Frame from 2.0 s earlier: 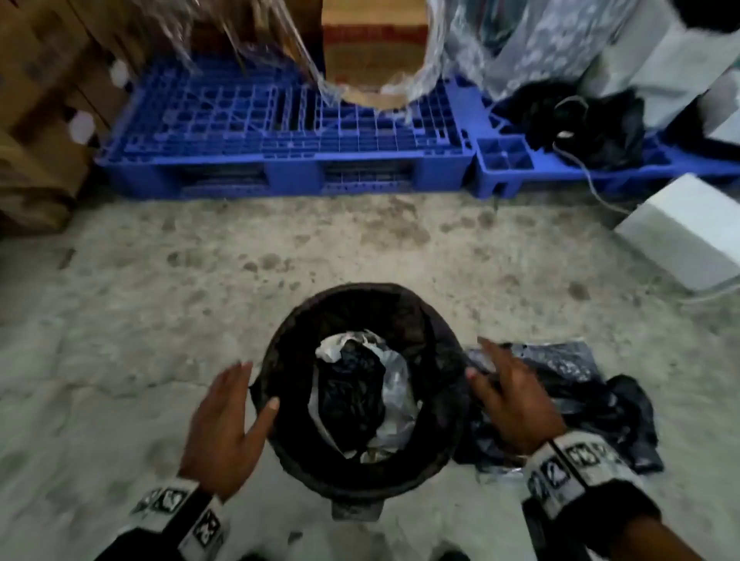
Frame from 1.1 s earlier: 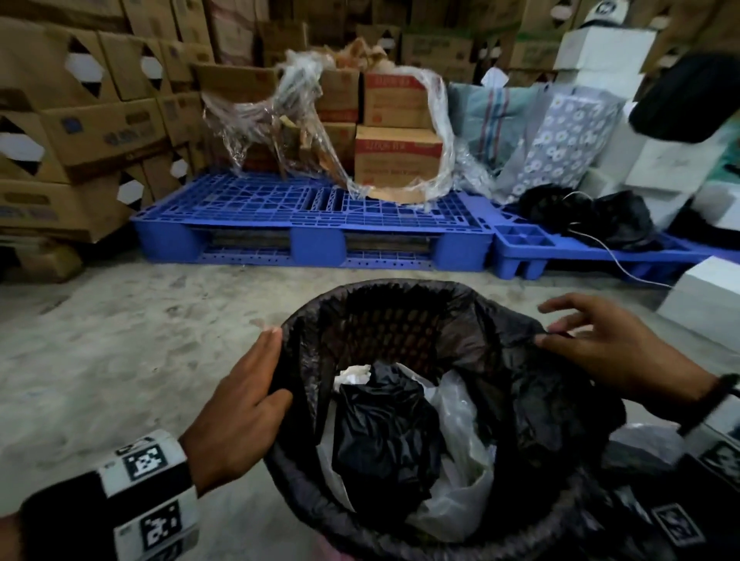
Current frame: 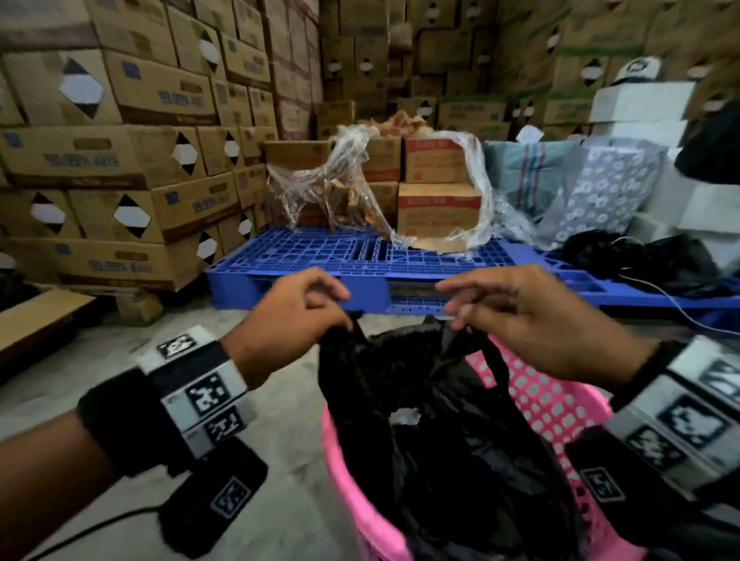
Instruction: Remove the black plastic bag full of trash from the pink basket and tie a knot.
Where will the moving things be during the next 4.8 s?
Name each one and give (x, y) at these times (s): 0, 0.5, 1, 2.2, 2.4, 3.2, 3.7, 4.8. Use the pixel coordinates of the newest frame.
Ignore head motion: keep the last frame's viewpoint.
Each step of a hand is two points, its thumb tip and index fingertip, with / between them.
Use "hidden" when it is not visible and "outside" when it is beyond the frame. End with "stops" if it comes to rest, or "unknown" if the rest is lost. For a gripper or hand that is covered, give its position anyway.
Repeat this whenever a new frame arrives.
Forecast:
black plastic bag full of trash: (445, 445) (480, 444) (486, 455) (474, 452) (474, 451) (484, 440) (476, 434) (484, 469)
left hand: (344, 312)/(351, 305) (456, 313)/(500, 305) (401, 312)/(375, 313) (333, 299)/(336, 309) (326, 313)/(325, 326) (486, 311)/(486, 340) (461, 332)/(436, 353) (392, 376)/(397, 389)
right hand: (462, 307)/(429, 296) (479, 338)/(452, 337) (560, 379)/(579, 380) (565, 348)/(560, 352) (568, 345)/(559, 345) (490, 310)/(487, 306) (484, 347)/(485, 350) (559, 399)/(577, 410)

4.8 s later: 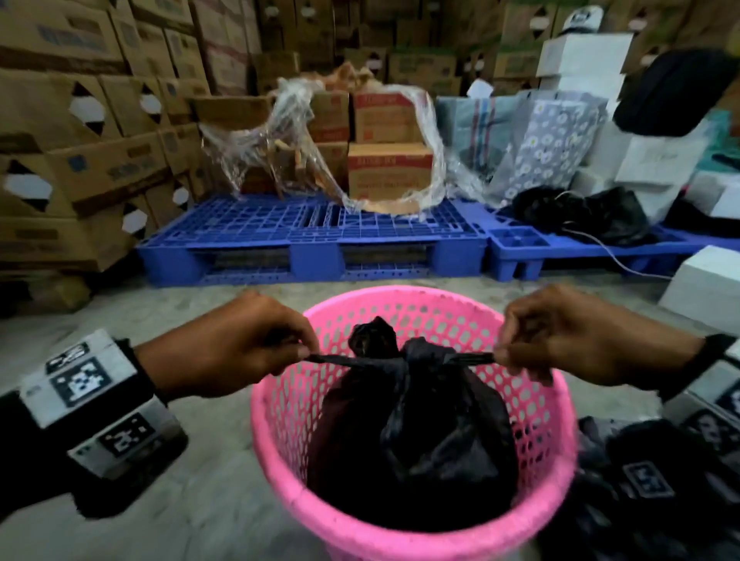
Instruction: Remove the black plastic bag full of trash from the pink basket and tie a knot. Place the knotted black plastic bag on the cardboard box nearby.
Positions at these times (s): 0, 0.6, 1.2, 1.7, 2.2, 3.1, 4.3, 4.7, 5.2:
left hand: (318, 347)/(324, 360) (316, 295)/(308, 326) (398, 332)/(380, 359) (401, 348)/(400, 355) (380, 342)/(379, 349) (388, 336)/(391, 339) unknown
right hand: (493, 354)/(509, 364) (479, 341)/(482, 343) (402, 364)/(409, 365) (408, 344)/(401, 352) (429, 344)/(431, 346) (458, 323)/(447, 303) unknown

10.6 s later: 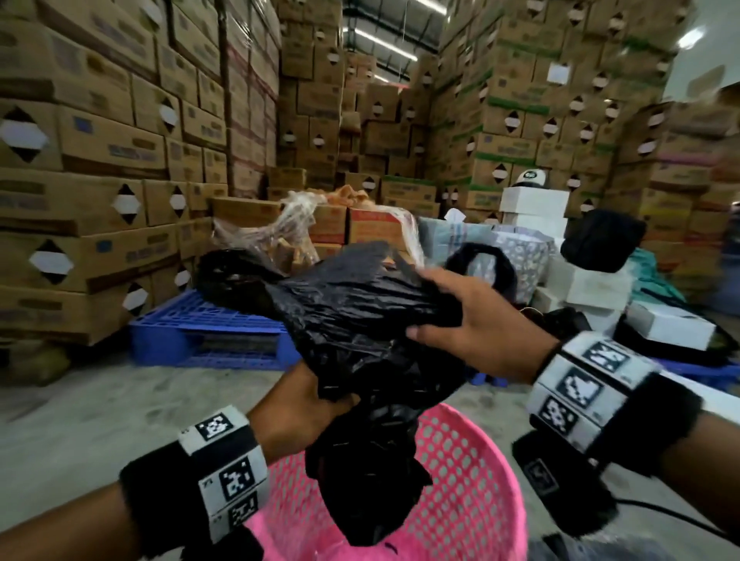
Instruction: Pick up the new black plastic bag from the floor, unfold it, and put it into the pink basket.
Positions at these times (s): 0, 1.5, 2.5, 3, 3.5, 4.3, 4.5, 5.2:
new empty black plastic bag: (364, 353) (413, 550) (400, 542) (399, 537) (385, 517) (384, 511) (406, 518) (369, 476)
pink plastic basket: (416, 497) (416, 497) (416, 497) (416, 497) (416, 497) (410, 532) (408, 544) outside
left hand: (365, 392)/(374, 351) outside (256, 527)/(247, 485) (260, 473)/(248, 471) (271, 454)/(275, 436) (282, 432)/(281, 412) outside/(395, 514) (347, 519)/(345, 494)
right hand: (404, 332)/(394, 290) outside (516, 491)/(512, 465) (517, 481)/(535, 493) (480, 442)/(483, 445) (512, 551)/(527, 560) (515, 502)/(493, 488) outside/(480, 548)

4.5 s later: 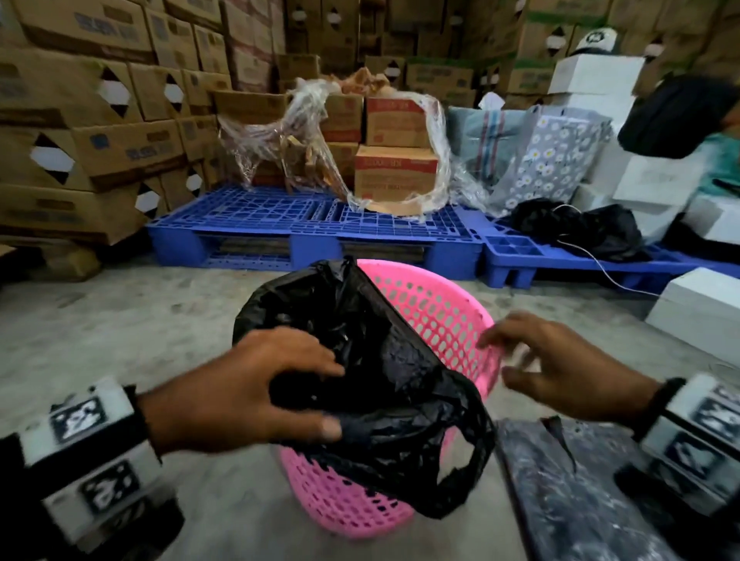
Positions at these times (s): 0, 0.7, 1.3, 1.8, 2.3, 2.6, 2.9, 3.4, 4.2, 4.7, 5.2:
new empty black plastic bag: (364, 376) (332, 339) (330, 337) (358, 352) (378, 365) (376, 374) (364, 382) (367, 381) (392, 413) (397, 415) (412, 397)
pink plastic basket: (376, 405) (364, 426) (353, 433) (357, 446) (358, 499) stops
left hand: (341, 427)/(357, 375) (299, 373)/(312, 358) (276, 386)/(274, 387) (286, 472)/(279, 432) (278, 459)/(279, 453) (250, 467)/(271, 462) (227, 414)/(233, 422) (228, 332)/(216, 344) (281, 381)/(271, 316) (297, 378)/(284, 317) (290, 386)/(303, 337)
right hand: (500, 375)/(476, 360) (459, 434)/(450, 411) (425, 344)/(405, 307) (490, 429)/(493, 397) (490, 443)/(502, 452) (482, 462)/(482, 473) (494, 459)/(487, 445) (463, 463)/(453, 461) (542, 483)/(493, 435) (385, 458)/(320, 408) (364, 491)/(337, 443)

